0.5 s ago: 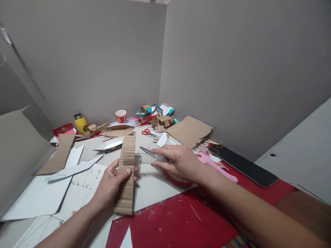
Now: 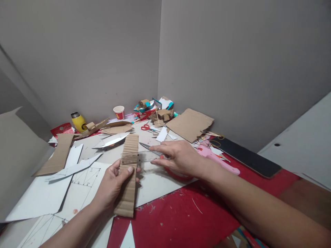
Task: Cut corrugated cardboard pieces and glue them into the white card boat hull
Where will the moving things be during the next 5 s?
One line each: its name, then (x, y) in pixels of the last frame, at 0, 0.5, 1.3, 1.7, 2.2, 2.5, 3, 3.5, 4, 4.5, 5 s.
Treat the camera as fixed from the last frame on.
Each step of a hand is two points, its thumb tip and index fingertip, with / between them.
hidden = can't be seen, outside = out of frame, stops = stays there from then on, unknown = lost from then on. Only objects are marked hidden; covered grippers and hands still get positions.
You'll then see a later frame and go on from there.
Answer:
corrugated cardboard strip: (128, 176) (128, 175) (130, 174) (130, 176) (127, 181) (125, 186) (125, 174) stops
clear plastic ruler: (151, 158) (151, 159) (151, 159) (152, 159) (153, 157) (151, 147) (144, 148) (154, 170) (153, 173) (152, 172) (146, 146)
left hand: (134, 166)/(135, 162) (133, 164)/(135, 162) (132, 165)/(134, 162) (131, 164)/(134, 164) (131, 166)/(134, 170) (134, 170)/(137, 167) (112, 149)/(110, 157) (123, 175)/(116, 182) (124, 177)/(117, 183) (114, 160)/(114, 161) (101, 154)/(103, 151)
right hand: (152, 161)/(148, 150) (152, 162)/(149, 150) (151, 162)/(148, 151) (151, 163)/(148, 151) (151, 160)/(148, 151) (149, 148)/(143, 144) (143, 144)/(136, 141) (163, 172)/(148, 166) (162, 174)/(144, 168) (160, 174)/(142, 170) (149, 147)/(139, 139)

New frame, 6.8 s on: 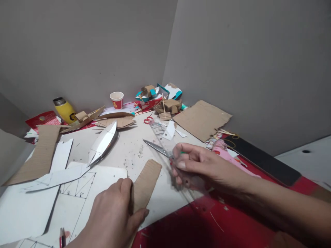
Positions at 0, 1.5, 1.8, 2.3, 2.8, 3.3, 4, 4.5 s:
corrugated cardboard strip: (141, 193) (111, 197) (111, 196) (113, 195) (116, 195) (106, 199) (100, 204) (104, 209)
clear plastic ruler: (177, 164) (149, 171) (149, 171) (149, 171) (150, 170) (148, 168) (147, 169) (150, 167)
left hand: (141, 208)/(132, 197) (123, 173)/(127, 165) (125, 170)/(129, 166) (125, 170)/(129, 166) (123, 168)/(129, 168) (115, 165)/(122, 163) (112, 165)/(122, 163) (119, 170)/(127, 165)
right hand: (174, 163)/(176, 160) (151, 173)/(154, 176) (153, 173)/(157, 177) (152, 174)/(157, 178) (154, 174)/(155, 176) (154, 168)/(150, 160) (157, 170)/(150, 158) (153, 174)/(143, 160)

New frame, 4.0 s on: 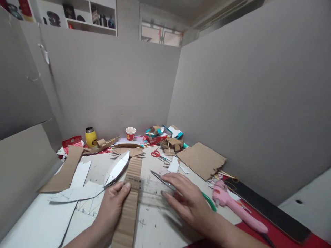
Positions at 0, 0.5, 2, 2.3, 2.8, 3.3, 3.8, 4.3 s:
corrugated cardboard strip: (129, 203) (132, 207) (135, 206) (135, 205) (136, 204) (136, 206) (139, 204) (138, 212)
clear plastic ruler: (158, 190) (160, 193) (160, 192) (160, 191) (160, 190) (161, 187) (167, 186) (174, 192)
left hand: (132, 183)/(137, 185) (137, 187)/(142, 187) (141, 193)/(143, 187) (140, 194)/(143, 186) (140, 194)/(143, 186) (140, 195)/(142, 187) (141, 193)/(141, 185) (143, 206)/(144, 188)
right hand: (166, 193)/(161, 181) (162, 199)/(154, 185) (163, 198)/(155, 184) (163, 196)/(155, 183) (163, 195)/(156, 183) (164, 193)/(157, 179) (163, 186)/(166, 180) (164, 182)/(164, 183)

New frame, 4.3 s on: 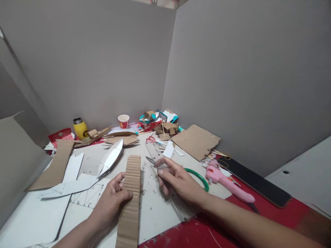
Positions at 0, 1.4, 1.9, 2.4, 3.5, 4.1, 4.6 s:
corrugated cardboard strip: (131, 201) (127, 210) (127, 212) (127, 213) (127, 213) (126, 213) (123, 218)
clear plastic ruler: (167, 178) (157, 190) (158, 190) (159, 191) (159, 190) (157, 191) (163, 174)
left hand: (136, 194)/(137, 176) (136, 185)/(140, 180) (138, 187)/(143, 190) (139, 188)/(143, 192) (137, 185)/(142, 193) (138, 185)/(142, 192) (129, 182)/(128, 179)
right hand: (156, 169)/(157, 169) (154, 189)/(158, 197) (156, 191)/(164, 200) (157, 191)/(163, 199) (156, 192)/(161, 198) (156, 191)/(161, 198) (158, 177)/(153, 167)

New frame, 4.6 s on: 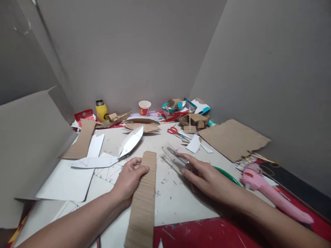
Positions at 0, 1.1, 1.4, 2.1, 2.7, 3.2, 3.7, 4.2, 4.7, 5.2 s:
corrugated cardboard strip: (144, 198) (175, 204) (177, 209) (171, 204) stops
clear plastic ruler: (185, 166) (175, 165) (175, 165) (175, 165) (175, 165) (175, 165) (176, 163) (182, 168) (173, 186) (168, 187)
red pencil: (98, 242) (98, 242) (98, 242) outside outside (210, 172) (182, 172) (194, 165) (179, 195) (174, 198)
left hand: (151, 168)/(149, 164) (155, 166)/(150, 168) (145, 154)/(140, 156) (101, 212)/(92, 223) (153, 201)/(138, 205) (171, 198)/(169, 189) (172, 206)/(170, 180) (172, 202)/(172, 180) (169, 198)/(168, 170) (166, 197)/(166, 168)
right hand: (183, 168)/(176, 156) (172, 184)/(163, 162) (173, 185)/(163, 163) (178, 189)/(167, 179) outside/(169, 214) (210, 177)/(201, 171) (189, 179)/(181, 162) (194, 180)/(178, 160) (186, 200)/(174, 180) (184, 201)/(170, 176)

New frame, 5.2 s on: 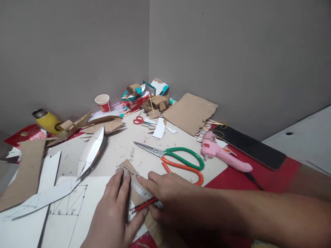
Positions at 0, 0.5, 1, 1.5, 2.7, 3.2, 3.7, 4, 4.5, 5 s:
red pencil: (144, 205) (143, 203) (189, 141) (151, 145) (147, 149) (147, 150) (146, 150) (147, 151) (149, 151) (149, 154)
left hand: (137, 206)/(131, 174) (138, 209)/(135, 174) (140, 209)/(137, 175) (142, 212)/(135, 176) (143, 210)/(135, 176) (141, 209)/(136, 175) (141, 210)/(136, 175) stops
right hand: (153, 205)/(137, 180) (151, 208)/(135, 180) (166, 152)/(156, 162) (135, 153)/(135, 154) (136, 157)/(135, 158) (137, 157)/(134, 160) (136, 158)/(133, 162) (136, 159)/(132, 161) (138, 159)/(139, 163) (137, 163)/(142, 167)

